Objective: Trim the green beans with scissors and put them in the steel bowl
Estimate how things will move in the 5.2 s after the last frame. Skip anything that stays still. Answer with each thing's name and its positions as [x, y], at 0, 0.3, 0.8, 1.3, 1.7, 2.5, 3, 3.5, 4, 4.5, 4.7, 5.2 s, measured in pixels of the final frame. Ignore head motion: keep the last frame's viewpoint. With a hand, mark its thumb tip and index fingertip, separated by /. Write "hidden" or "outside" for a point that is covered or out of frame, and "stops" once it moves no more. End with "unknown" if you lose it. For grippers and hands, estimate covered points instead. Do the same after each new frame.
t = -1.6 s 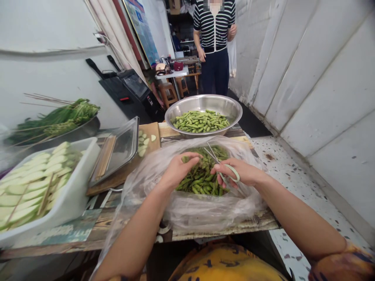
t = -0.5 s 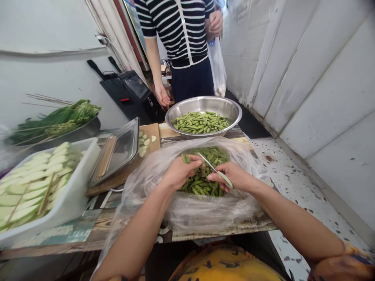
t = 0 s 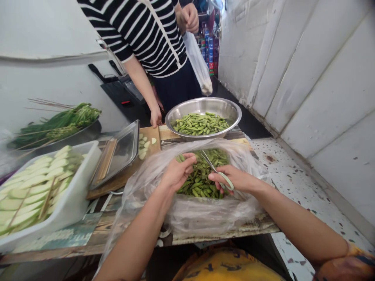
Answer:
scissors with pale green handles: [217, 172] [216, 173] [216, 174] [216, 172] [218, 169] [222, 164] [223, 165] [220, 169] stops
small handful of green bean pods: [182, 158] [181, 158] [189, 162] [191, 167] [192, 169] hidden hidden hidden [191, 167] [192, 167] [192, 168] [189, 163]
left hand: [198, 157]/[195, 157] [199, 158]/[194, 159] [206, 163]/[204, 166] [199, 167]/[196, 163] [199, 166]/[201, 162] [209, 181]/[209, 179] [206, 177]/[205, 177] [204, 166]/[197, 171] [205, 166]/[198, 172] [206, 167]/[199, 173] [206, 168]/[200, 174] [202, 163]/[197, 163]
right hand: [207, 177]/[217, 184] [206, 178]/[215, 184] [205, 179]/[218, 186] [206, 180]/[219, 184] [208, 175]/[221, 180] [211, 170]/[223, 176] [212, 170]/[222, 177] [212, 175]/[219, 180] [209, 175]/[220, 181] [209, 177]/[223, 184] [210, 179]/[225, 186] [209, 176]/[221, 183]

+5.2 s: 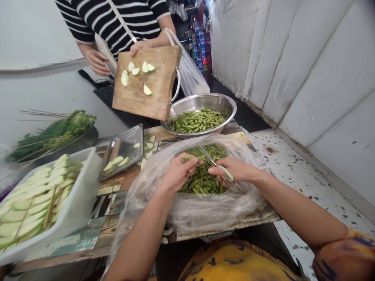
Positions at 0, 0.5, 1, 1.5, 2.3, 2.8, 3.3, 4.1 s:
small handful of green bean pods: [186, 161] [187, 161] [190, 164] [185, 145] hidden hidden hidden hidden
left hand: [200, 159]/[195, 160] [201, 158]/[196, 161] [192, 159]/[191, 157] [193, 133]/[191, 130] [179, 168]/[187, 161] [197, 161]/[196, 160] [200, 165]/[199, 165] [193, 161]/[188, 162]
right hand: [207, 172]/[220, 177] [205, 172]/[219, 182] [206, 172]/[219, 177] [204, 169]/[216, 174] [208, 163]/[219, 170] [205, 177]/[212, 180] [205, 178]/[218, 181] [204, 177]/[217, 182]

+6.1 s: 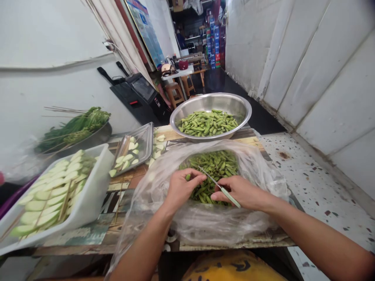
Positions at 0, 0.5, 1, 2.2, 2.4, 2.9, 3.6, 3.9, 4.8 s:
scissors with pale green handles: [220, 187] [221, 185] [220, 183] [217, 188] [217, 187] [221, 179] [218, 188] [219, 188] [220, 184]
small handful of green bean pods: [189, 177] [190, 175] [186, 174] [181, 173] [187, 176] [177, 179] [184, 175] [186, 178] [174, 171]
left hand: [204, 175]/[203, 178] [207, 173]/[206, 177] [201, 170]/[201, 169] [199, 171]/[194, 171] [206, 175]/[199, 176] [186, 173]/[186, 172] [198, 174]/[199, 173] [201, 179]/[202, 177] [192, 167]/[188, 169]
right hand: [210, 198]/[219, 197] [212, 193]/[220, 197] [211, 193]/[216, 192] [208, 197]/[214, 198] [207, 196]/[214, 198] [211, 187]/[218, 190] [209, 199]/[217, 199] [209, 201]/[218, 199] [209, 190]/[214, 195]

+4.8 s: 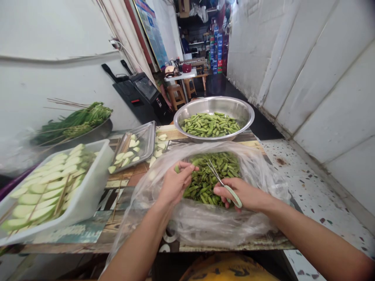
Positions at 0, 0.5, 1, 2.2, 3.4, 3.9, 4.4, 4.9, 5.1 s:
scissors with pale green handles: [224, 185] [222, 187] [226, 179] [221, 189] [223, 185] [222, 185] [225, 180] [219, 191] [220, 191]
small handful of green bean pods: [179, 169] [188, 173] hidden [189, 176] [181, 172] [189, 176] [185, 183] [188, 177] [190, 178]
left hand: [197, 166]/[192, 168] [202, 173]/[199, 172] [208, 194]/[206, 189] [205, 173]/[204, 174] [199, 169]/[197, 168] [206, 176]/[202, 174] [192, 189]/[190, 188] [203, 178]/[202, 180] [208, 181]/[205, 186]
right hand: [213, 190]/[217, 196] [211, 192]/[225, 198] [216, 186]/[226, 192] [213, 199]/[219, 199] [214, 190]/[218, 197] [211, 192]/[222, 197] [214, 185]/[220, 190] [213, 203]/[216, 200] [214, 205]/[217, 200]

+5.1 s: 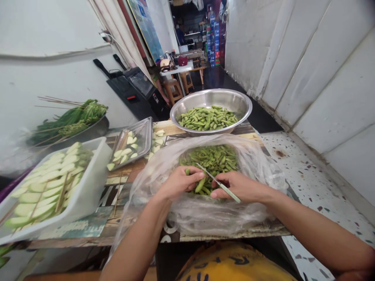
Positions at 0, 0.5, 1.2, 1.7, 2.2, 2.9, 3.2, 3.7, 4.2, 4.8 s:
scissors with pale green handles: [219, 183] [221, 176] [220, 173] [221, 170] [224, 166] [227, 160] [228, 161] [225, 166] [224, 169] [224, 170]
small handful of green bean pods: [188, 172] [181, 163] [184, 166] hidden hidden hidden hidden hidden hidden hidden
green bean pod: hidden hidden hidden hidden hidden hidden hidden [199, 154] [203, 164] [199, 161]
left hand: [206, 174]/[204, 179] [196, 163]/[193, 164] [199, 166]/[193, 170] [195, 100]/[189, 96] [199, 191]/[204, 184] [193, 169]/[198, 167] [204, 158]/[206, 151] [206, 154]/[208, 156] [210, 156]/[214, 162] [204, 150]/[211, 159]
right hand: [212, 196]/[215, 192] [212, 181]/[221, 188] [211, 176]/[218, 187] [211, 173]/[217, 181] [212, 168]/[220, 177] [216, 160]/[222, 169] [216, 163]/[225, 171] [215, 171]/[221, 176] [214, 175]/[220, 178] [215, 176]/[220, 179]

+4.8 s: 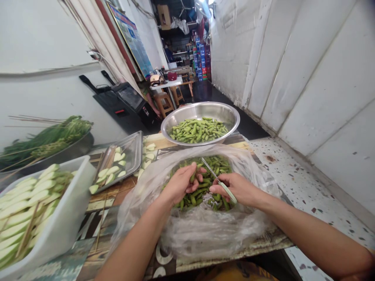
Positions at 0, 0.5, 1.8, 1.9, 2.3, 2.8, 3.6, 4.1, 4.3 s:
scissors with pale green handles: [219, 182] [223, 173] [225, 172] [225, 172] [223, 176] [220, 184] stops
green bean pod: [193, 175] [208, 181] hidden hidden hidden hidden hidden hidden hidden
left hand: [198, 163]/[205, 171] [211, 179]/[212, 178] [190, 169]/[198, 157] [203, 177]/[211, 168] [204, 170]/[207, 166] [207, 170]/[208, 173] [197, 162]/[191, 166] [202, 165]/[195, 169] [202, 166]/[196, 171]
right hand: [210, 189]/[215, 191] [212, 178]/[216, 182] [214, 180]/[220, 181] [213, 179]/[220, 181] [212, 183]/[220, 187] [209, 190]/[217, 194] [207, 186]/[217, 193] stops

